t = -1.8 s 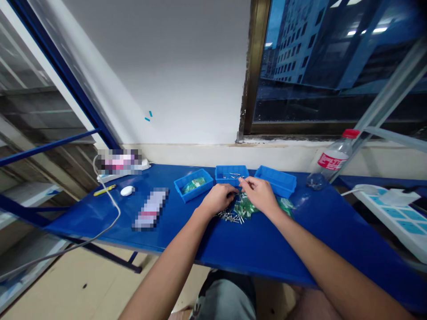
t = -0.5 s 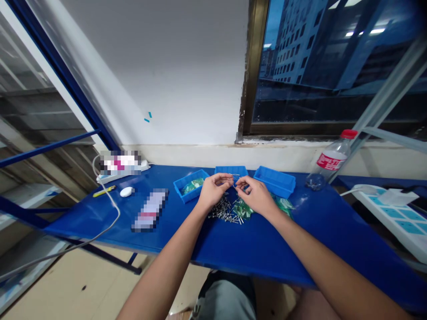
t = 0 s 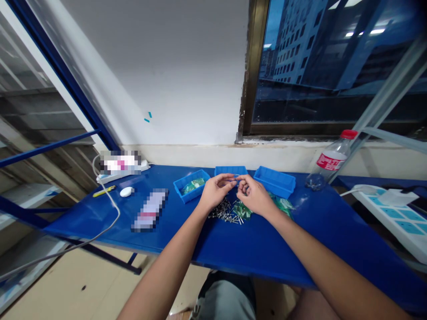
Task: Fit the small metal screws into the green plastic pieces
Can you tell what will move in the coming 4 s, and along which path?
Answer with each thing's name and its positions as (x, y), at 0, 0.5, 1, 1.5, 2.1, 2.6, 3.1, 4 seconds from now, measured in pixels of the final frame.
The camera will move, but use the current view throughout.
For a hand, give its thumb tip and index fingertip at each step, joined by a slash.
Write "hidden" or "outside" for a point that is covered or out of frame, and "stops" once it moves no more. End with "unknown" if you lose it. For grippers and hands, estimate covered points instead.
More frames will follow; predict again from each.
left hand: (236, 184)/(235, 178) (238, 185)/(237, 183) (234, 186)/(234, 180) (239, 188)/(239, 185) (236, 195)/(240, 178) (236, 183)/(232, 170) (247, 207)/(247, 196) (229, 190)/(236, 186)
right hand: (240, 192)/(236, 181) (238, 188)/(236, 187) (240, 190)/(236, 188) (240, 190)/(237, 188) (239, 190)/(238, 191) (236, 188)/(235, 189) (240, 176)/(241, 185) (240, 183)/(238, 184)

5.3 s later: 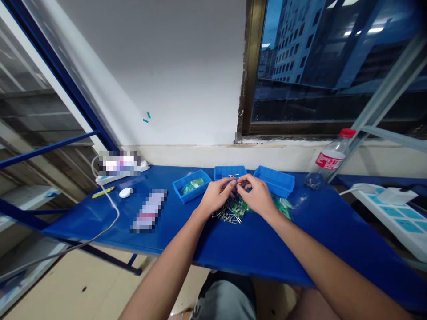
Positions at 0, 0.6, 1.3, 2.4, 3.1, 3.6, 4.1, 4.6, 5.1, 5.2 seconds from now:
small silver screw: (237, 182) (234, 186) (234, 185) (242, 171) hidden hidden hidden hidden hidden hidden
left hand: (236, 183)/(239, 181) (236, 192)/(236, 175) (234, 185)/(230, 170) (254, 212)/(254, 209) (235, 182)/(238, 184) (237, 184)/(234, 179) (234, 186)/(232, 177) (236, 188)/(232, 175) (239, 188)/(234, 173) (236, 185)/(233, 175)
right hand: (239, 185)/(237, 185) (236, 186)/(234, 187) (234, 190)/(231, 191) (241, 176)/(243, 183) (236, 189)/(238, 183) (239, 183)/(244, 179) (236, 189)/(236, 180) (238, 187)/(242, 181) (238, 190)/(235, 186) (239, 186)/(237, 181)

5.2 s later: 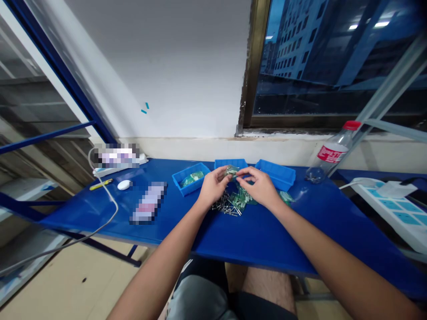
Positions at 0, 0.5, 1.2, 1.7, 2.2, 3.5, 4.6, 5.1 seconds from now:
left hand: (236, 177)/(233, 168) (236, 177)/(232, 171) (203, 173)/(202, 178) (241, 174)/(245, 174) (237, 181)/(241, 181) (240, 178)/(237, 171) (239, 178)/(238, 175) (241, 178)/(240, 176)
right hand: (239, 179)/(237, 174) (237, 180)/(240, 171) (238, 185)/(236, 184) (248, 186)/(244, 185) (245, 186)/(244, 186) (244, 180)/(250, 174) (246, 176)/(251, 176) (245, 177)/(247, 170)

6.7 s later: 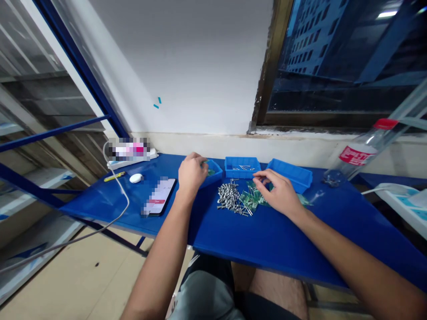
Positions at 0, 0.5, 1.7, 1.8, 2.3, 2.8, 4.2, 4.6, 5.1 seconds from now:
left hand: (205, 163)/(207, 161) (221, 162)/(222, 161) (250, 180)/(252, 177) (250, 180)/(254, 173) (250, 176)/(251, 174) (247, 174)/(247, 167) (252, 179)/(248, 170) (251, 181)/(247, 166) (255, 180)/(251, 165)
right hand: (256, 181)/(253, 178) (247, 194)/(245, 195) (255, 181)/(251, 179) (258, 178)/(253, 177) (253, 184)/(250, 176) (256, 178)/(259, 171) (254, 180)/(255, 175) (253, 181)/(255, 176) (253, 183)/(251, 176)

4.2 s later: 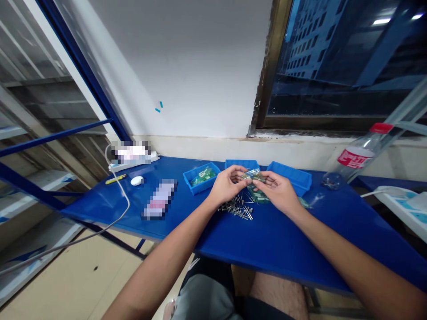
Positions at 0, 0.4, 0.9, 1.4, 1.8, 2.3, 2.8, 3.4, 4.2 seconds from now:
green plastic piece: (253, 175) (252, 179) (250, 174) (251, 177) (251, 178) (213, 168) hidden hidden hidden
left hand: (252, 182)/(248, 173) (252, 184)/(248, 169) (255, 183)/(251, 168) (251, 183)/(249, 171) (251, 184)/(249, 175) (219, 170)/(215, 170) (227, 168)/(225, 162) (251, 183)/(253, 169) (250, 178)/(249, 175)
right hand: (254, 183)/(255, 178) (254, 184)/(256, 178) (254, 186)/(251, 178) (255, 182)/(256, 176) (255, 182)/(255, 178) (255, 194)/(252, 190) (255, 192)/(247, 188) (256, 183)/(255, 172) (256, 184)/(254, 179)

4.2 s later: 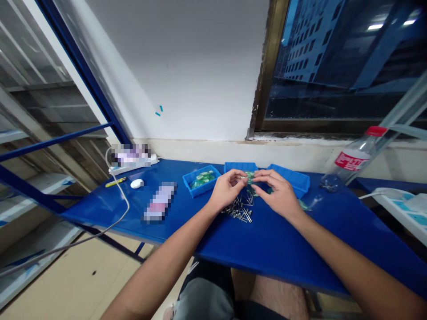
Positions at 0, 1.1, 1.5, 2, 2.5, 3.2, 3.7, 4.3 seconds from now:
green plastic piece: (250, 178) (250, 178) (253, 179) (251, 175) (249, 174) (254, 177) (201, 177) hidden
left hand: (249, 180)/(247, 178) (249, 182)/(247, 170) (250, 180)/(253, 176) (248, 181)/(246, 177) (251, 183)/(253, 178) (251, 184)/(250, 176) (229, 173)/(236, 165) (224, 174)/(218, 179)
right hand: (254, 186)/(252, 182) (255, 183)/(255, 177) (258, 182)/(256, 180) (254, 184)/(256, 172) (251, 189)/(248, 184) (257, 182)/(258, 179) (257, 181)/(255, 180) (242, 211)/(236, 195)

